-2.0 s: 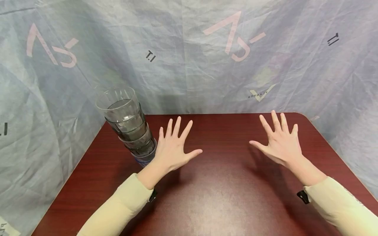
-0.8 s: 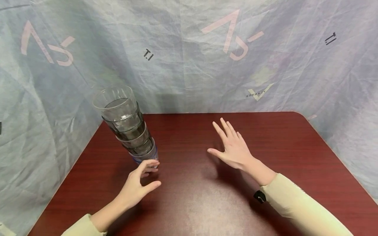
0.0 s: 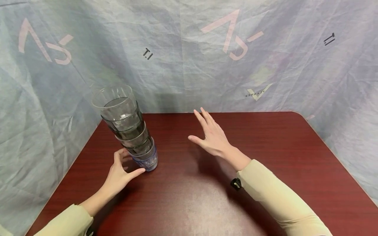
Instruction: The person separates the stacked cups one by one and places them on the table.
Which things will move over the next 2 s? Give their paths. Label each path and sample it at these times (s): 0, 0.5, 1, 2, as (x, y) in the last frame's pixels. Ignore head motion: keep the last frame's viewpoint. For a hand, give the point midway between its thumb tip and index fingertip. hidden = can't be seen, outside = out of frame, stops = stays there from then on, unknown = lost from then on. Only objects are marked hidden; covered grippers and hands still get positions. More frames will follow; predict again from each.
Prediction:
left hand: (135, 160) (143, 160) stops
right hand: (192, 123) (170, 103) (143, 88) (118, 100)

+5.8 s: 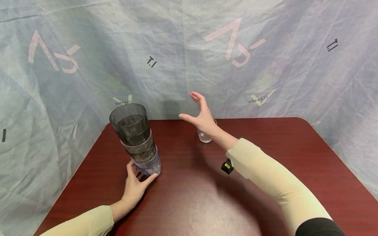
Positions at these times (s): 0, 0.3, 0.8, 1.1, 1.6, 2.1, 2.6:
dark gray plastic cup: (131, 125) (131, 125) (131, 125) (130, 125) (130, 125) (129, 122) (142, 102)
right hand: (187, 103) (162, 104) (138, 116) (133, 118) (133, 119) (133, 116) (148, 95)

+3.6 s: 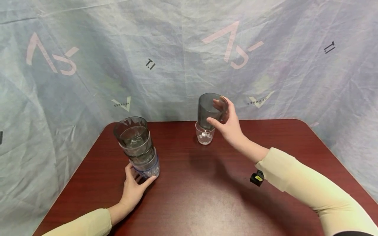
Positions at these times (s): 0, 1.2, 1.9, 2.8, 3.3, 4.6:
dark gray plastic cup: (211, 111) (228, 131) stops
right hand: (215, 108) (231, 127) (230, 129) (227, 114) (191, 108) (135, 131)

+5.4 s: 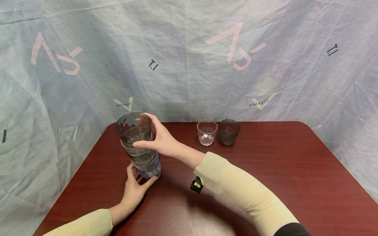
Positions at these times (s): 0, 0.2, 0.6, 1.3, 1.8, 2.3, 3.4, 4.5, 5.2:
dark gray faceted plastic cup: (135, 132) (138, 126) (154, 113) (217, 103) (245, 111) (256, 118) (253, 132) stops
right hand: (138, 129) (141, 122) (158, 109) (221, 99) (248, 108) (259, 115) (257, 130) (217, 113) (164, 128)

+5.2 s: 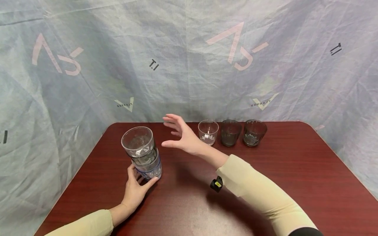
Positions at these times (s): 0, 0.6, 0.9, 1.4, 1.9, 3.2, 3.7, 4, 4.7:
clear faceted plastic cup: (139, 144) (139, 144) (138, 143) (138, 143) (139, 143) (192, 132) (204, 148) (209, 151) (209, 153)
right hand: (165, 129) (144, 141) (141, 142) (141, 143) (142, 141) (194, 131) (206, 146) (211, 150) (212, 151)

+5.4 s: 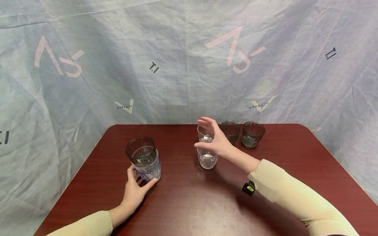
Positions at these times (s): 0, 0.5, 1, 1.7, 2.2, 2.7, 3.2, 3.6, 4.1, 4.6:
dark smoky wavy-rim plastic cup: (142, 153) (142, 153) (142, 153) (144, 152) (146, 144) (155, 140) (188, 133) (217, 131) (237, 141) (236, 149)
right hand: (199, 132) (162, 143) (147, 149) (146, 150) (147, 143) (157, 138) (190, 131) (220, 129) (241, 139) (239, 148)

